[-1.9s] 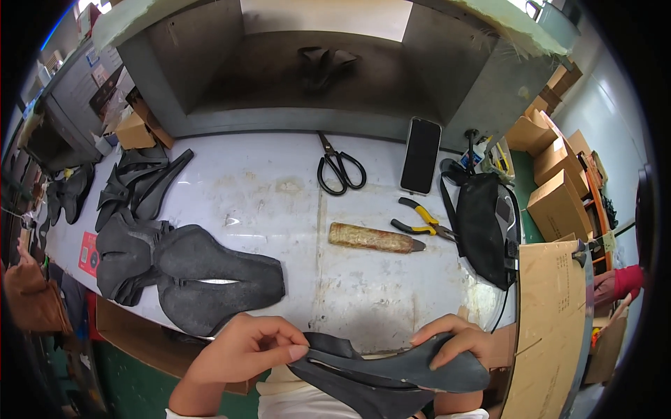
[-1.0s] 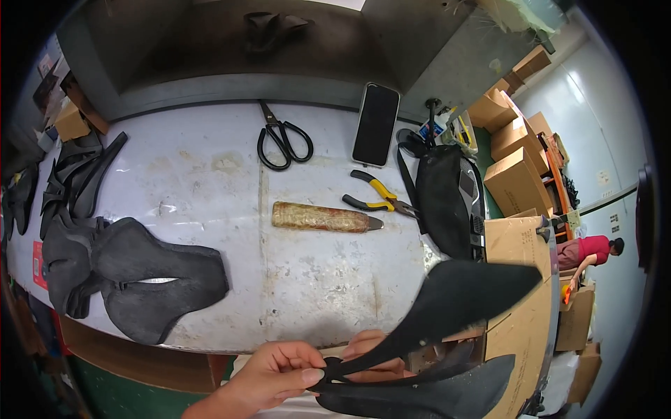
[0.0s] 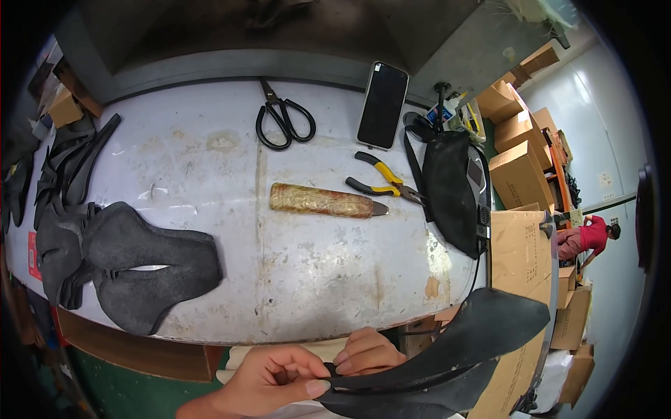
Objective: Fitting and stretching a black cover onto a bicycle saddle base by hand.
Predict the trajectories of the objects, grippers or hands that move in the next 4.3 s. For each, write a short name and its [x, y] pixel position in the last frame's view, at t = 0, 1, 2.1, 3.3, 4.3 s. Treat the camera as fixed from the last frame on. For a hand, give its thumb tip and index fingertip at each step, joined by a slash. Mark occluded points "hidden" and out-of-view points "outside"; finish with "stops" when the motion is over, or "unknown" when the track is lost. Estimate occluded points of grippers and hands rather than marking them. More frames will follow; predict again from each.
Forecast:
black saddle cover: [435, 367] [430, 340] [413, 320] [358, 340] [339, 375]
left hand: [317, 385]/[319, 373] [323, 382]/[343, 358] [323, 383]/[336, 358] [325, 343]/[303, 284] [321, 381]/[344, 316]
right hand: [337, 378]/[344, 368] [348, 381]/[340, 376] [362, 359]/[353, 345] [342, 375]/[334, 356] [351, 383]/[361, 373]

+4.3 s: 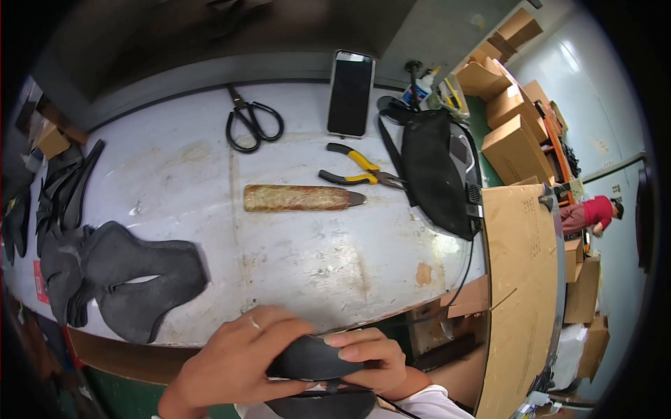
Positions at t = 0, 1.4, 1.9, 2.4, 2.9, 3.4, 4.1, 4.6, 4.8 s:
black saddle cover: [320, 372] [308, 314] [326, 328] [328, 348] [339, 363] [329, 380] [338, 369] [350, 368] [339, 373]
left hand: [303, 378]/[315, 313] [284, 335]/[216, 256] [273, 361]/[252, 340] [266, 365]/[241, 298] [309, 385]/[312, 331] [317, 385]/[335, 353] [302, 386]/[315, 350] [313, 389]/[332, 360] [310, 387]/[321, 354]
right hand: [336, 380]/[345, 369] [363, 348]/[351, 336] [358, 351]/[352, 348] [346, 324]/[334, 318] [355, 348]/[337, 351] [336, 349]/[335, 343] [322, 380]/[320, 359] [338, 362]/[331, 347] [323, 383]/[320, 362]

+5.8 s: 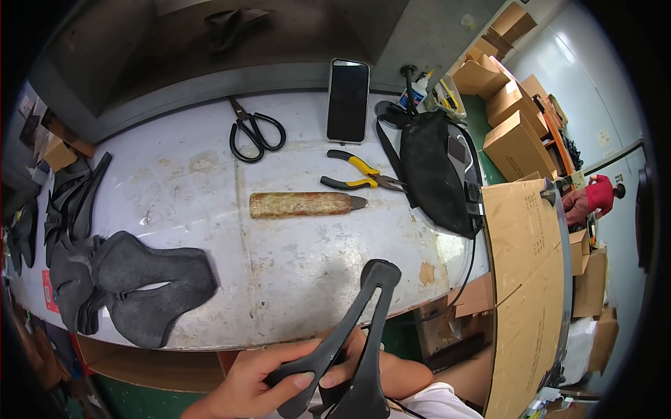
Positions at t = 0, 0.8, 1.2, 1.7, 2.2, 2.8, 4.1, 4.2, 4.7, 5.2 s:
black saddle cover: [346, 361] [334, 337] [330, 336] [318, 316] [291, 289] [274, 279] [219, 327] [248, 329] [237, 350] [244, 353]
left hand: [308, 378]/[312, 343] [298, 361]/[279, 306] [301, 360]/[286, 312] [298, 352]/[275, 305] unknown
right hand: [319, 377]/[300, 358] [325, 391]/[295, 344] [309, 393]/[296, 329] [334, 355]/[312, 368] [326, 354]/[336, 385] [316, 418]/[294, 338] [310, 348]/[299, 317] [304, 350]/[297, 323] [288, 337]/[296, 338] [292, 337]/[299, 340]

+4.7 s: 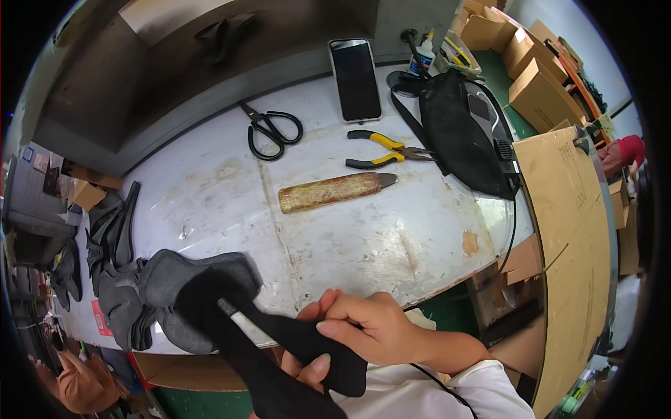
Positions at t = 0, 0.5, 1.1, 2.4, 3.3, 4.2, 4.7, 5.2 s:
black saddle cover: [278, 346] [287, 348] [317, 344] [276, 357] [311, 366] [317, 364] [309, 341] [290, 284]
left hand: [334, 358]/[315, 301] [334, 366]/[329, 333] [327, 371]/[315, 340] [222, 319]/[297, 316] [315, 342]/[329, 297] [311, 341]/[313, 312] [271, 319]/[317, 323] [331, 338]/[338, 307]
right hand: [327, 328]/[336, 328] [332, 328]/[340, 329] [333, 333]/[349, 335] [324, 331]/[344, 338] [334, 314]/[344, 316] [334, 308]/[331, 319] [357, 353]/[341, 364] [372, 311]/[358, 302]

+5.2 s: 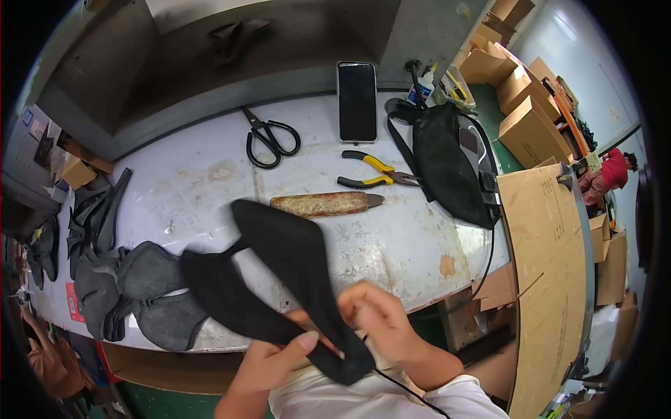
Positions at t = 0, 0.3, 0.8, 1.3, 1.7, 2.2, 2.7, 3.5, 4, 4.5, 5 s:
black saddle cover: [275, 288] [227, 296] [226, 292] [349, 359] [347, 372] [348, 369] [356, 371] [171, 51] [158, 72] stops
black saddle cover: [238, 39] [238, 39] [238, 39] [238, 39] [238, 39] [238, 39] [238, 39] [238, 39] [256, 85] [320, 354] [322, 372]
left hand: [311, 344]/[319, 315] [282, 334]/[280, 309] [256, 338]/[260, 309] [308, 340]/[315, 338] [315, 331]/[311, 338] [321, 327]/[322, 324] [325, 331]/[330, 330] [218, 83]/[207, 73] [251, 118]/[234, 102] [322, 349]/[313, 333] [325, 364]/[319, 357]
right hand: [353, 320]/[339, 311] [334, 344]/[334, 322] [338, 349]/[350, 303] [335, 324]/[340, 287] [336, 335]/[343, 301] [339, 328]/[348, 337] [342, 317]/[350, 330] [365, 313]/[365, 310] [363, 315]/[365, 312] [346, 329]/[350, 313] [316, 329]/[330, 346]

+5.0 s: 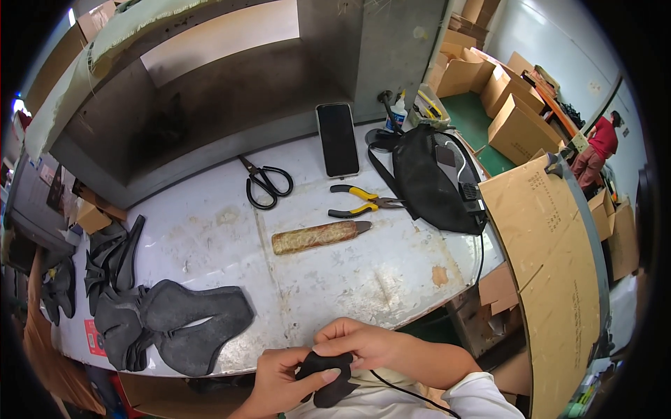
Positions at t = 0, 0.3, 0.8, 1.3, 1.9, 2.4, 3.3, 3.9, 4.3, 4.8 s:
black saddle cover: [325, 377] [317, 364] [333, 382] [334, 381] [317, 375] [305, 371] [316, 374] [325, 378] [284, 347] [291, 352]
left hand: [330, 373]/[324, 367] [314, 358]/[308, 347] [302, 357]/[303, 342] [300, 347]/[304, 335] [286, 340]/[287, 328] [254, 335]/[258, 323] [315, 342]/[315, 352] [316, 344]/[322, 357] [291, 342]/[292, 341] [261, 320]/[262, 324]
right hand: [318, 342]/[332, 357] [326, 342]/[333, 346] [318, 345]/[328, 355] [321, 362]/[336, 370] [334, 389]/[349, 390] [347, 399]/[352, 399] [335, 361]/[324, 351] [341, 330]/[330, 322] [322, 369]/[308, 336] [319, 360]/[294, 336]

